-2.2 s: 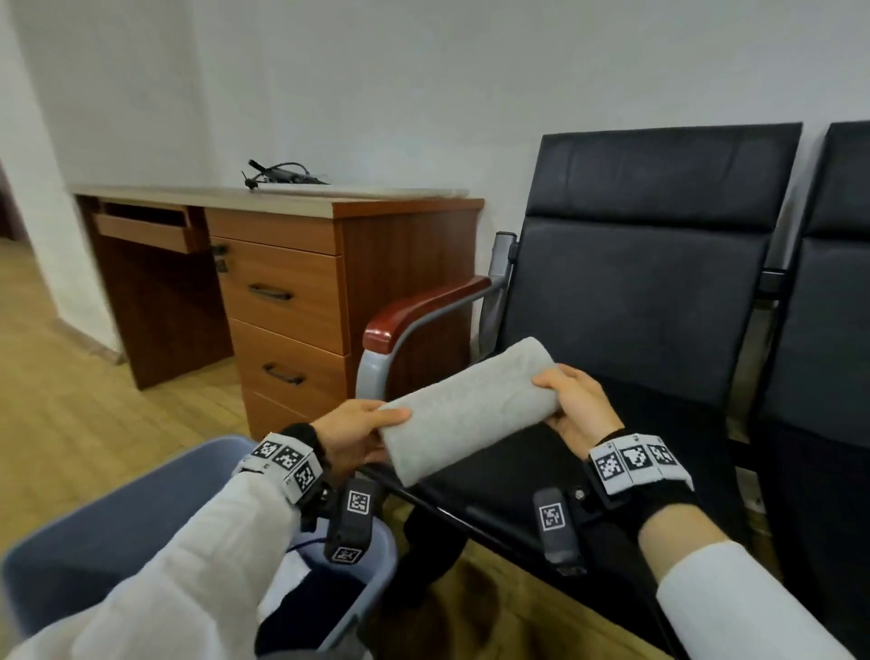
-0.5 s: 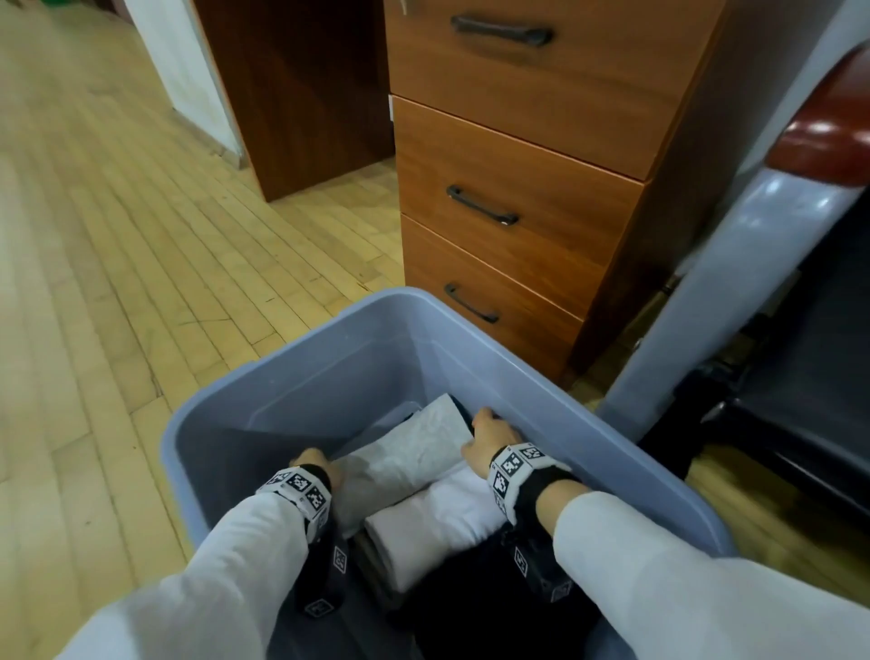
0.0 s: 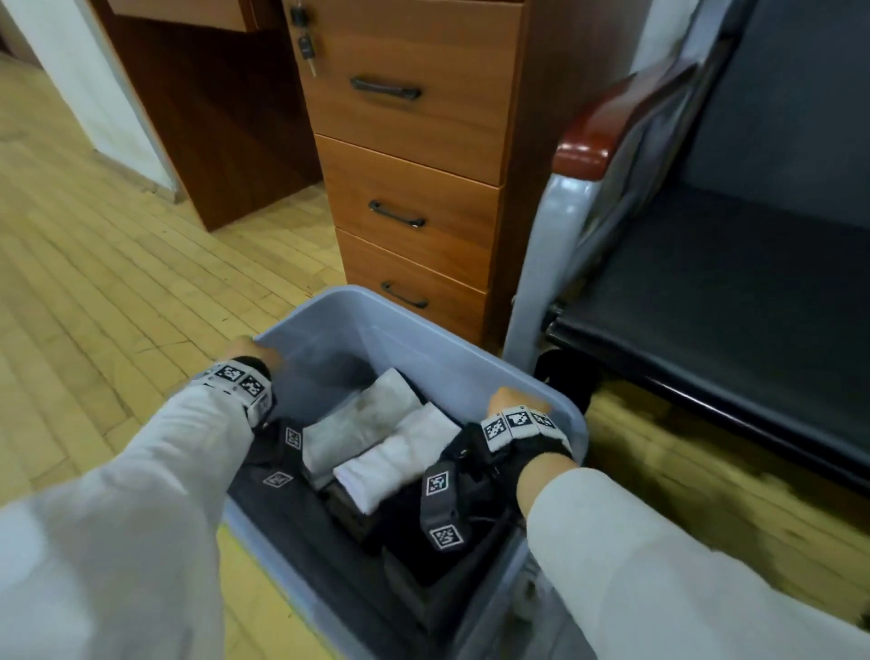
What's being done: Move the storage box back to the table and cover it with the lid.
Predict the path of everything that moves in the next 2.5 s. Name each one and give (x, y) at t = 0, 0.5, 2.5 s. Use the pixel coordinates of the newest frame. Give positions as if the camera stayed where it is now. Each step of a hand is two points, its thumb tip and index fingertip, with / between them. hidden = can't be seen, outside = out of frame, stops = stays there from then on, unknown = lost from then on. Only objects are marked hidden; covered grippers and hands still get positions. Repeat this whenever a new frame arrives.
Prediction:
blue-gray plastic storage box: (387, 476) (403, 464) hidden
left hand: (274, 361)/(260, 367) (267, 337)/(253, 342) outside

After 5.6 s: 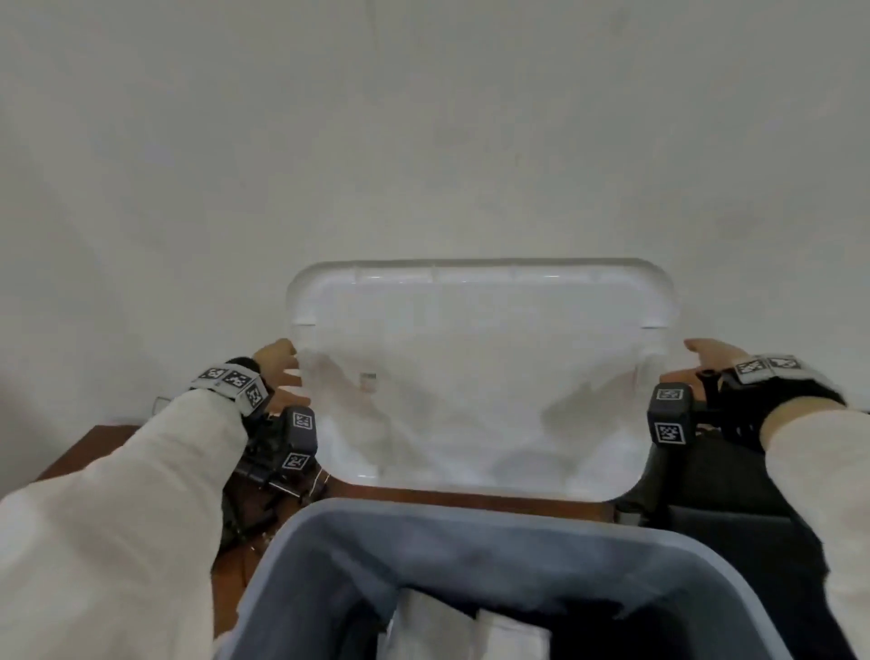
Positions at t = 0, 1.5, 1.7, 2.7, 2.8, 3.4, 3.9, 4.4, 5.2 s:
blue-gray plastic storage box: (503, 599) (503, 599) (503, 599) (503, 599) (503, 599) (503, 599) (503, 599) (503, 599) outside
white plastic box lid: (478, 378) (498, 600) (479, 581) outside outside (497, 599) (499, 603) outside outside
left hand: (297, 355)/(312, 369) (237, 597)/(258, 559) (145, 569)/(176, 570) outside outside (67, 531)/(98, 546) (162, 617)/(173, 640) outside outside
right hand: (671, 350)/(679, 355) outside/(797, 611) outside/(772, 650) outside/(735, 648) outside/(737, 657) (738, 639)/(735, 607) (739, 646)/(732, 610) outside/(746, 642) outside

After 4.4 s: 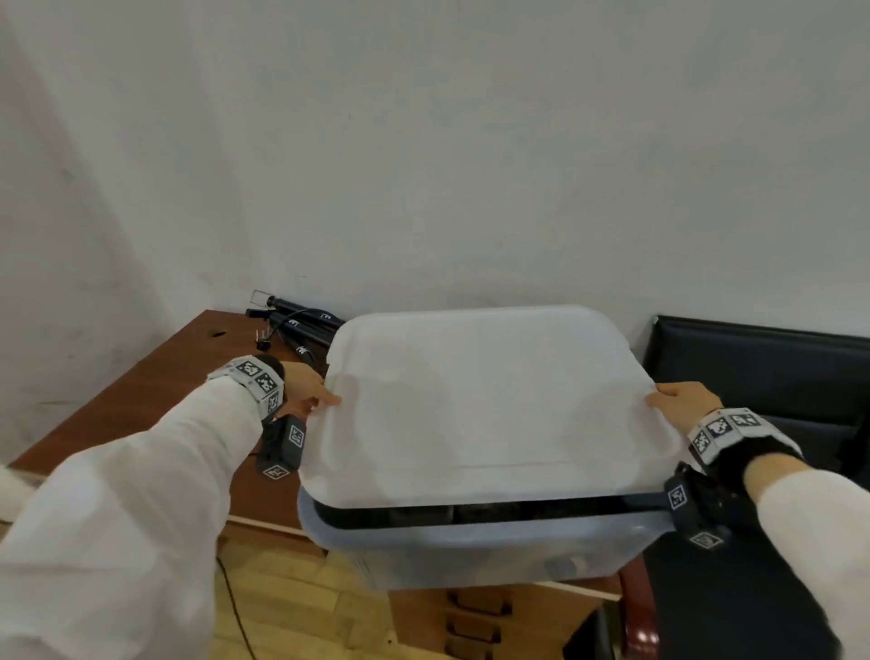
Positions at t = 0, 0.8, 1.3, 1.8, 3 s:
blue-gray plastic storage box: (483, 542) (505, 555) (486, 497) (477, 477) (473, 474)
white plastic box lid: (487, 406) (496, 430) (491, 390) (487, 375) (484, 371)
left hand: (340, 404)/(331, 406) (336, 423)/(324, 419) (347, 368)/(334, 361) (354, 352)/(338, 339) (352, 345)/(343, 336)
right hand: (647, 398)/(650, 391) (651, 422)/(668, 429) (626, 399)/(643, 406) (613, 385)/(654, 391) (633, 377)/(633, 358)

